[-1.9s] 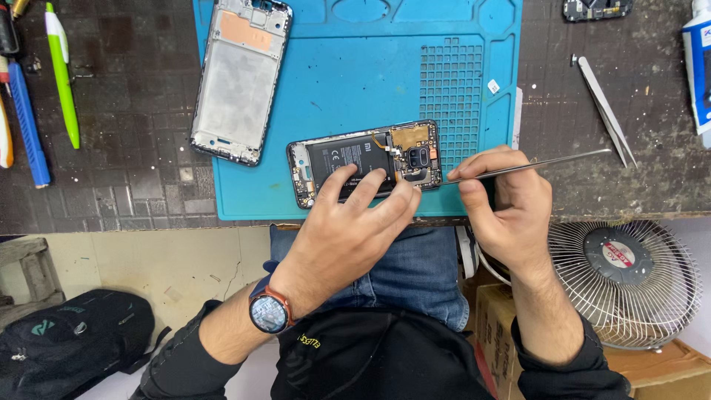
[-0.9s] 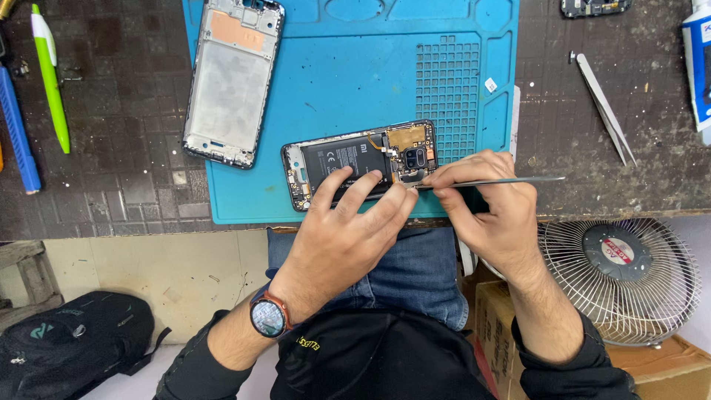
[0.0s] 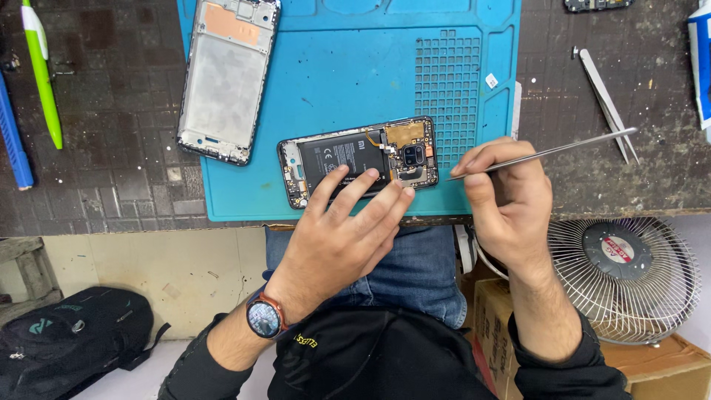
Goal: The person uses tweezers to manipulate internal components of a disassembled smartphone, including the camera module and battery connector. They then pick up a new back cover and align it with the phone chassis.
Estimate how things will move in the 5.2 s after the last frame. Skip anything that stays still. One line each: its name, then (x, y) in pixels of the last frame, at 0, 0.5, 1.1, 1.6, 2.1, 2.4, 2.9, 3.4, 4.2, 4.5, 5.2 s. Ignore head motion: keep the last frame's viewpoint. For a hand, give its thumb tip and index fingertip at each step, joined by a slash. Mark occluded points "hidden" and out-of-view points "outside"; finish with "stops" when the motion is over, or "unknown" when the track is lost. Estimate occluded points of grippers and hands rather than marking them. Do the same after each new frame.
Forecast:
metal tweezers: (540, 154) (558, 147) (450, 114) (445, 114) (441, 115) (436, 110) (438, 110) (448, 111) (448, 121) (447, 123) (443, 124)
left hand: (391, 229)/(408, 190) (390, 228)/(410, 191) (390, 226)/(410, 191) (389, 226)/(409, 191) (390, 227)/(410, 190) (390, 226)/(409, 191) (401, 210)/(402, 187) (394, 201)/(401, 192) (397, 194)/(405, 184) (387, 194)/(403, 184) (399, 192)/(402, 188)
right hand: (467, 174)/(476, 168) (495, 174)/(488, 174) (421, 174)/(440, 130) (420, 186)/(442, 128) (419, 184)/(443, 128) (419, 184)/(442, 128) (421, 187)/(441, 131) (429, 170)/(443, 123) (427, 169)/(440, 132) stops

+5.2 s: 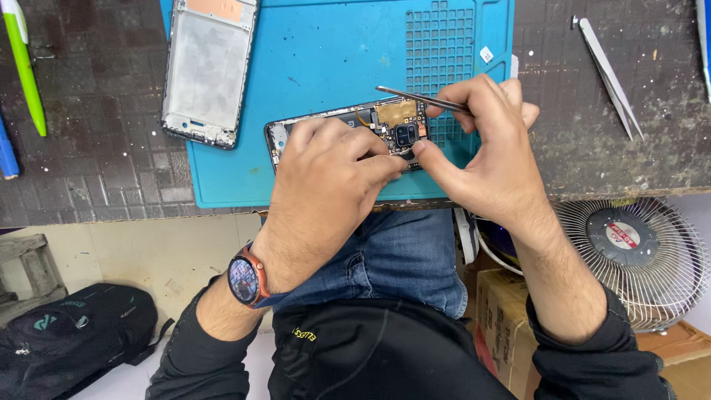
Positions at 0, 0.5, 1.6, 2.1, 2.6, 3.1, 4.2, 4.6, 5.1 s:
right hand: (422, 148)/(434, 112) (420, 154)/(432, 112) (423, 151)/(434, 117) (419, 158)/(430, 116) (415, 164)/(428, 117) stops

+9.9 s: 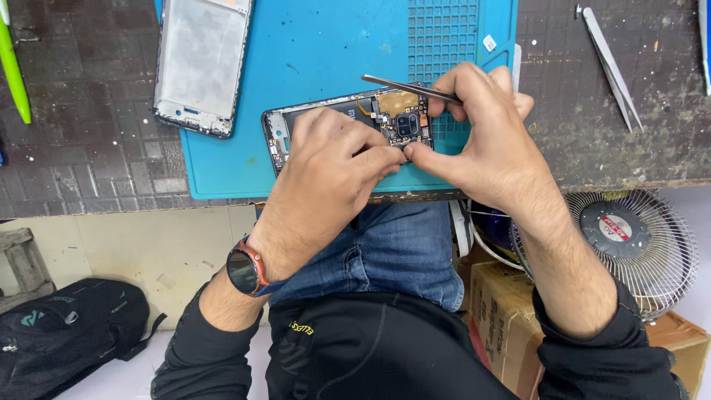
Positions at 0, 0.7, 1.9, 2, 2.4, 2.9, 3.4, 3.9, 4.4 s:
left hand: (393, 168)/(393, 157) (395, 174)/(395, 158) (396, 172)/(401, 145) (399, 171)/(403, 143) (399, 166)/(405, 145) (400, 176)/(402, 151) (392, 167)/(384, 158) (390, 160)/(378, 158) (390, 166)/(378, 162)

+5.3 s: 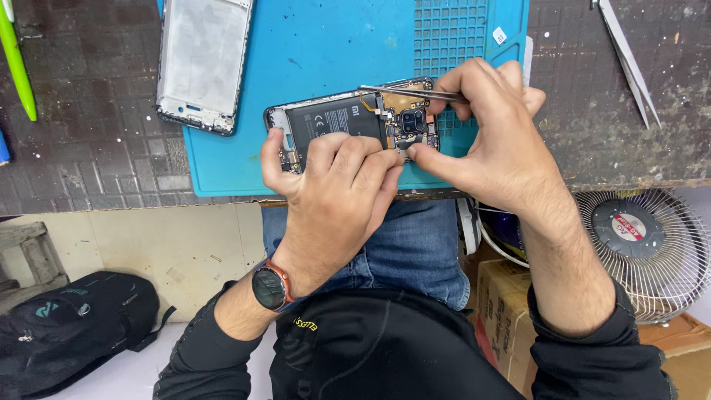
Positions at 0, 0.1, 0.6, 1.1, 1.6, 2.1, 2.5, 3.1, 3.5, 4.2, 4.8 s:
metal tweezers: (425, 94) (426, 95) (423, 94) (427, 95) (427, 96) (428, 95) (581, 51) (635, 55) (632, 51) (608, 101) (492, 183)
left hand: (390, 169)/(384, 163) (389, 168)/(383, 163) (389, 168)/(385, 164) (378, 171)/(378, 166) (379, 170)/(376, 170) (373, 173)/(385, 160) (379, 171)/(389, 157) (419, 152)/(433, 80) (417, 154)/(436, 82) (411, 149)/(436, 87) (413, 149)/(437, 87)
right hand: (417, 156)/(434, 112) (417, 156)/(436, 111) (415, 159)/(436, 108) (413, 159)/(435, 106) (415, 159)/(435, 110) (412, 160)/(434, 102) (543, 82)/(529, 92) (567, 87)/(541, 87) (558, 85)/(536, 85) (553, 96)/(541, 99) (439, 175)/(460, 162)

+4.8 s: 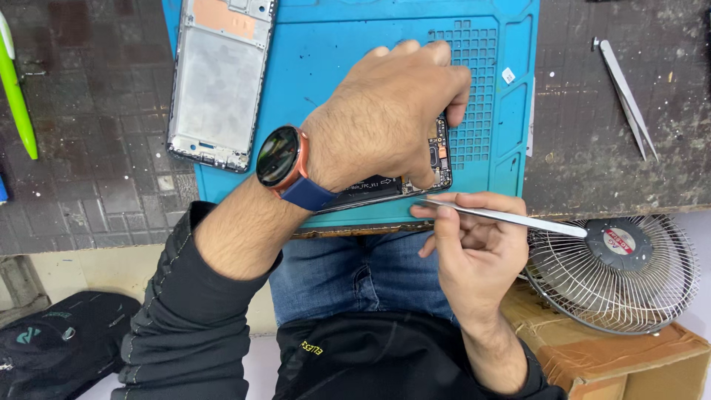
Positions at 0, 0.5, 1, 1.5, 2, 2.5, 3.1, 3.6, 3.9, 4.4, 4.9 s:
right hand: (449, 207)/(470, 194) (449, 202)/(475, 194) (450, 202)/(473, 192) (448, 202)/(473, 192) (436, 201)/(463, 193) (445, 199)/(472, 191) (442, 199)/(466, 189) (440, 201)/(465, 193) (432, 200)/(456, 194) stops

